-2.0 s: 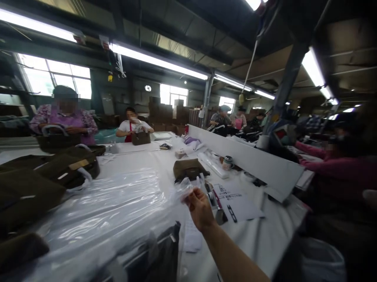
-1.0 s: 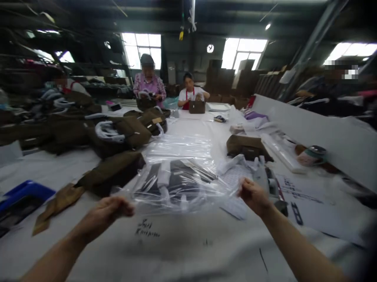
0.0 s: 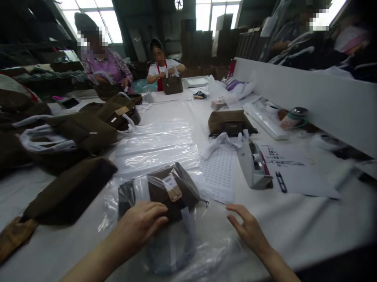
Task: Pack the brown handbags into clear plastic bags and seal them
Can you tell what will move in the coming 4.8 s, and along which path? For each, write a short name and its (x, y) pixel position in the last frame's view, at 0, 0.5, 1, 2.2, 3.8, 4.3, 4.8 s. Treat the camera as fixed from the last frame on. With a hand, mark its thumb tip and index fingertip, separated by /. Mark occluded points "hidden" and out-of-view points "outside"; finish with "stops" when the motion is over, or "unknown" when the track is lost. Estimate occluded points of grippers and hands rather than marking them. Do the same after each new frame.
brown handbag in clear plastic bag: (158, 200) (165, 186) (165, 186) (150, 205) (150, 192) (144, 194) (134, 241)
left hand: (164, 221)/(169, 214) (225, 194)/(222, 188) (230, 195)/(230, 188) (149, 243)/(155, 232) unknown
right hand: (228, 217)/(224, 209) (236, 197)/(234, 193) (229, 200)/(229, 197) (165, 188)/(172, 192) (96, 281)/(88, 281) (197, 150)/(186, 166) (212, 185)/(205, 183)

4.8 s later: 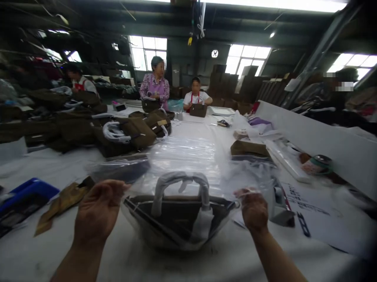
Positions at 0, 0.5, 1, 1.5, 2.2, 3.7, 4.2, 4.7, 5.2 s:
brown handbag in clear plastic bag: (180, 219) (175, 224) (173, 182) (180, 198) (183, 201) hidden (186, 202) (184, 198) (189, 193)
left hand: (113, 189)/(113, 186) (85, 195)/(99, 193) (92, 133)/(104, 139) (145, 251)/(147, 256) (154, 239)/(155, 244) unknown
right hand: (252, 190)/(243, 190) (275, 193)/(267, 181) (256, 133)/(251, 134) (242, 227)/(237, 234) outside (300, 206)/(299, 206) (252, 214)/(257, 221) (177, 213)/(179, 205) (235, 253)/(224, 256)

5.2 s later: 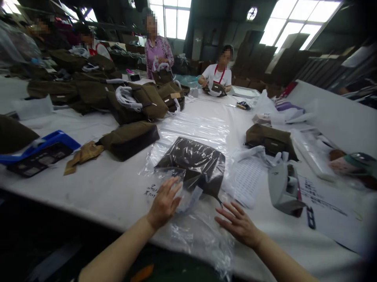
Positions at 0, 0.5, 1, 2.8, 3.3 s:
brown handbag in clear plastic bag: (193, 166) (197, 175) (188, 193) (183, 187) (188, 187)
left hand: (180, 203)/(183, 188) (162, 229)/(166, 228) (137, 241)/(145, 233) (175, 209)/(176, 194) (176, 214)/(173, 198)
right hand: (229, 223)/(218, 222) (224, 223)/(220, 221) (207, 232)/(208, 234) (291, 205)/(298, 214) (172, 199)/(174, 197)

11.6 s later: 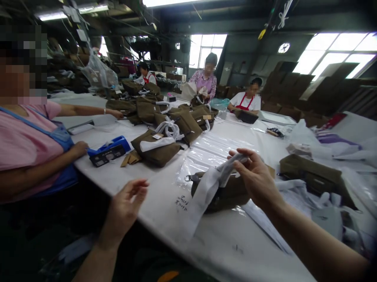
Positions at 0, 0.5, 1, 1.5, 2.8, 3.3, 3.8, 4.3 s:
brown handbag with white-wrapped handles: (227, 190) (228, 200) (222, 195) (234, 188) (230, 199) (234, 200) (231, 218) (206, 246)
left hand: (147, 191)/(147, 182) (193, 174)/(206, 172) (202, 177)/(209, 174) (236, 199)/(239, 182) (220, 199)/(218, 201) (198, 209)/(194, 220) (188, 164)/(182, 163) (190, 192)/(183, 201)
right hand: (235, 162)/(237, 153) (232, 172)/(229, 157) (278, 218)/(285, 205) (281, 188)/(281, 182) (260, 195)/(252, 185) (260, 187)/(252, 188) (251, 209)/(245, 212) (245, 249)/(245, 240)

